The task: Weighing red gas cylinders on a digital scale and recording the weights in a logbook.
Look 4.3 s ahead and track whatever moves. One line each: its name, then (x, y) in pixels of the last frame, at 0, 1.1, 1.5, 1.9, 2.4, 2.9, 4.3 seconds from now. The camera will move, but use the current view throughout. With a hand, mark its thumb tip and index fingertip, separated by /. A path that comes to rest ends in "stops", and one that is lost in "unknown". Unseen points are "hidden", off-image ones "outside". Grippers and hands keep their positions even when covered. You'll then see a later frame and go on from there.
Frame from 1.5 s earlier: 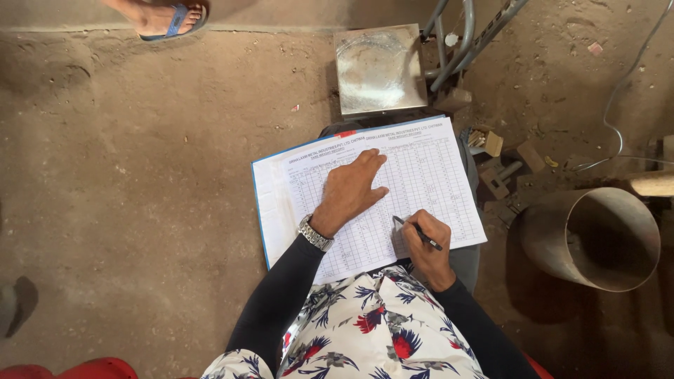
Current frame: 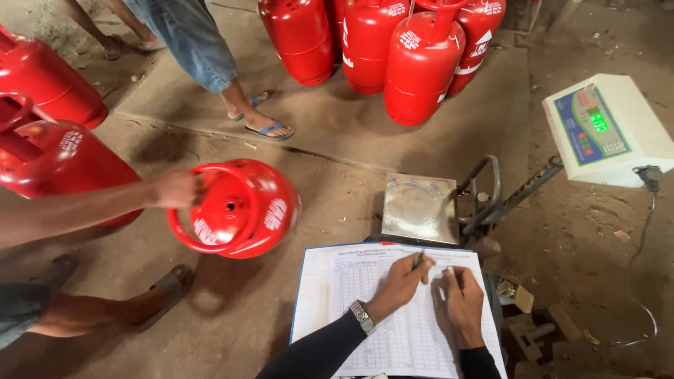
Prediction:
black pen: (418, 260) (429, 274) (426, 275) (423, 273) (425, 275) (405, 234) (459, 107)
red gas cylinder: (244, 211) (244, 211) (244, 211) (244, 211) (244, 211) (244, 211) (433, 159)
left hand: (430, 262)/(433, 269) (442, 280)/(437, 282) (440, 281)/(434, 279) (439, 279)/(435, 278) (440, 281)/(435, 282) (423, 227)/(424, 233) (471, 108)/(464, 93)

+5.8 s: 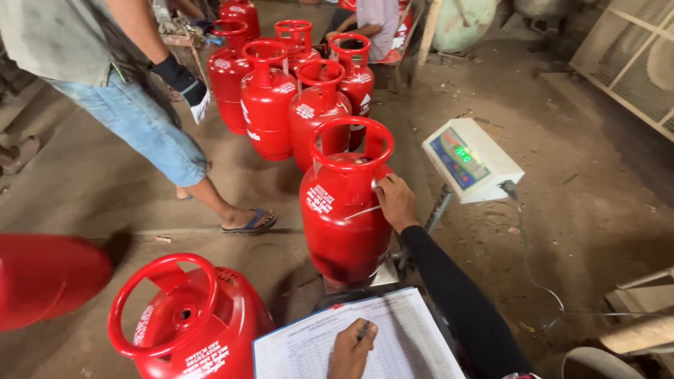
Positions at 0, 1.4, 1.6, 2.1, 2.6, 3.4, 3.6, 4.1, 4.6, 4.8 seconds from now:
black pen: (363, 332) (405, 373) outside outside (389, 378) outside outside outside outside outside
small white chalk piece: hidden outside (342, 378) (281, 370) hidden hidden hidden hidden hidden hidden
blue logbook with printed sheets: (356, 345) (356, 345) (356, 345) (351, 373) (360, 373) (366, 369) (358, 365) stops
left hand: (374, 325)/(374, 333) (367, 358)/(382, 361) (339, 360)/(342, 354) (296, 360)/(289, 352) (324, 358)/(304, 337) outside/(433, 355) stops
right hand: (378, 188)/(379, 187) (400, 378)/(403, 371) outside/(379, 378) outside outside/(376, 364) (463, 378)/(461, 374) outside outside stops

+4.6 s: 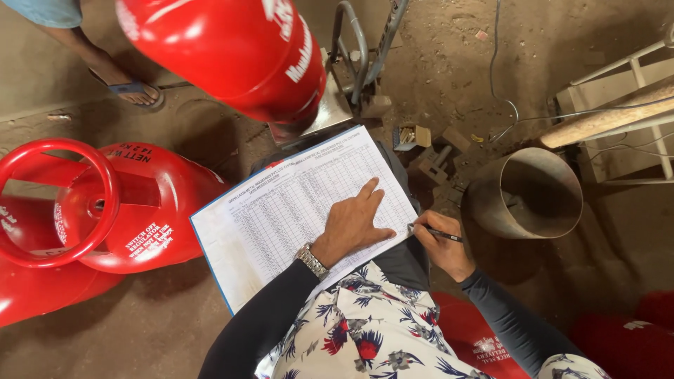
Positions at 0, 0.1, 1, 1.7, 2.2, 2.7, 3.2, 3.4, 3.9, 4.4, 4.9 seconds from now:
black pen: (438, 233) (440, 231) (431, 220) (424, 213) (323, 212) (300, 180) (304, 183) (306, 184) (298, 197) (345, 179) (391, 160)
small white chalk piece: hidden hidden hidden hidden hidden (324, 99) (331, 125) (333, 134) (339, 158) (319, 174) (300, 190)
left hand: (391, 237)/(378, 194) (391, 237)/(379, 194) (235, 18)/outside (214, 8)/outside (319, 181)/(331, 174) (312, 179)/(320, 175) (318, 184)/(324, 184) (318, 183)/(324, 185) (293, 179)/(313, 168) (310, 174)/(323, 175) (318, 180)/(319, 179)
right hand: (418, 226)/(419, 227) (419, 226)/(420, 226) (413, 207)/(415, 213) (403, 203)/(406, 206) (320, 207)/(325, 180) (324, 106)/(326, 94) (300, 3)/outside (313, 2)/(314, 1) (327, 158)/(326, 153) (368, 180)/(368, 180) (377, 156)/(378, 161)

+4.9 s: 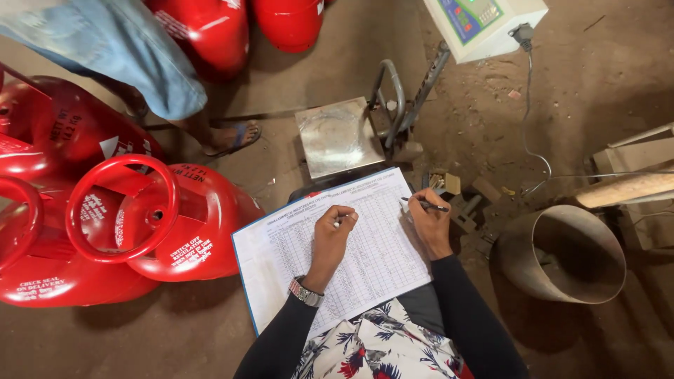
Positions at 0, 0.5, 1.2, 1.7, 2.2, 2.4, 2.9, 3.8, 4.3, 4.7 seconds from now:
black pen: (425, 204) (424, 204) (426, 201) (370, 228) (316, 204) (315, 164) (311, 23) (316, 159) (318, 210) (328, 213)
small white chalk piece: (337, 223) (335, 224) (338, 222) (361, 214) (382, 207) (376, 207) (367, 206) (368, 203) (380, 193) (368, 63)
red gas cylinder: hidden hidden (175, 219) (175, 219) (175, 219) (175, 219) (323, 92) (317, 91) stops
left hand: (355, 216)/(355, 215) (354, 216)/(355, 216) (357, 214)/(357, 214) (367, 209)/(374, 210) (327, 193)/(336, 189) (264, 130)/(265, 114) (321, 26)/(317, 13) (292, 127)/(302, 132) (331, 206)/(337, 212) (339, 209)/(342, 218)
right hand: (412, 199)/(412, 203) (411, 198)/(410, 204) (413, 195)/(412, 203) (370, 224)/(369, 214) (383, 207)/(384, 204) (376, 209)/(375, 210) (368, 207)/(370, 204) (370, 206)/(366, 198) (379, 196)/(377, 185) (370, 68)/(370, 63)

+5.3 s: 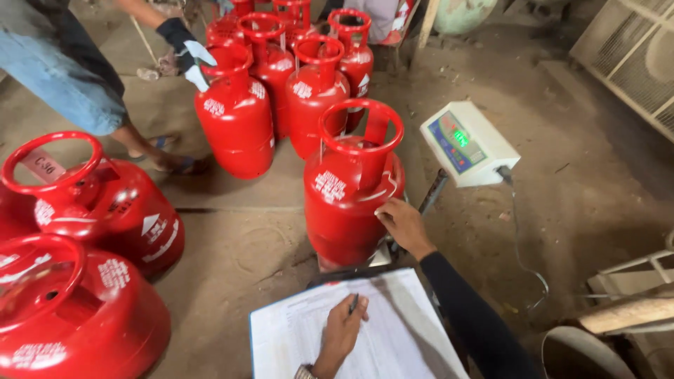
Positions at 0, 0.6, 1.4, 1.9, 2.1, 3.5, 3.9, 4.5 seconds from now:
black pen: (353, 305) (371, 358) (400, 305) (401, 305) (399, 303) hidden (354, 274) (352, 285)
left hand: (364, 299)/(366, 311) (345, 328)/(372, 329) (359, 297)/(360, 301) (359, 297)/(360, 300) (359, 297)/(359, 301) (358, 277)/(361, 278) (363, 281)/(365, 281) (366, 288)/(365, 295)
right hand: (381, 216)/(381, 214) (373, 356)/(372, 348) (390, 299)/(389, 304) stops

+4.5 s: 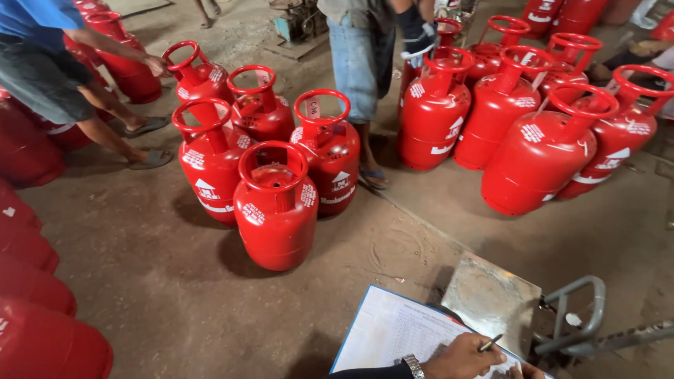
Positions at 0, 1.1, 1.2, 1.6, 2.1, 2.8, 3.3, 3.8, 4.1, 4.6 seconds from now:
black pen: (489, 344) (491, 342) (490, 341) (488, 333) (532, 279) (596, 200) (592, 199) (478, 314) (463, 335) (454, 340)
small white chalk piece: hidden (523, 370) (519, 367) (524, 369) (518, 364) (523, 365) (525, 364) (524, 363) (531, 368) (603, 323)
red gas cylinder: (326, 161) (326, 161) (326, 161) (326, 161) (540, 240) (562, 265) (563, 273) (547, 268) stops
left hand: (503, 359)/(495, 366) (506, 349)/(506, 366) (505, 349)/(504, 363) (508, 338)/(509, 356) (537, 192)/(534, 174) (613, 209)/(604, 210) (607, 207)/(602, 212) (495, 320)/(498, 337) (478, 342)/(480, 356) (469, 348)/(470, 357)
right hand: (514, 359)/(519, 362) (520, 371)/(524, 369) (519, 369)/(521, 369) (523, 370)/(522, 370) (517, 364)/(517, 364) (521, 364)/(522, 364) (523, 366)/(524, 364) (525, 366)/(525, 356) (532, 372)/(533, 359) (601, 325)/(609, 322)

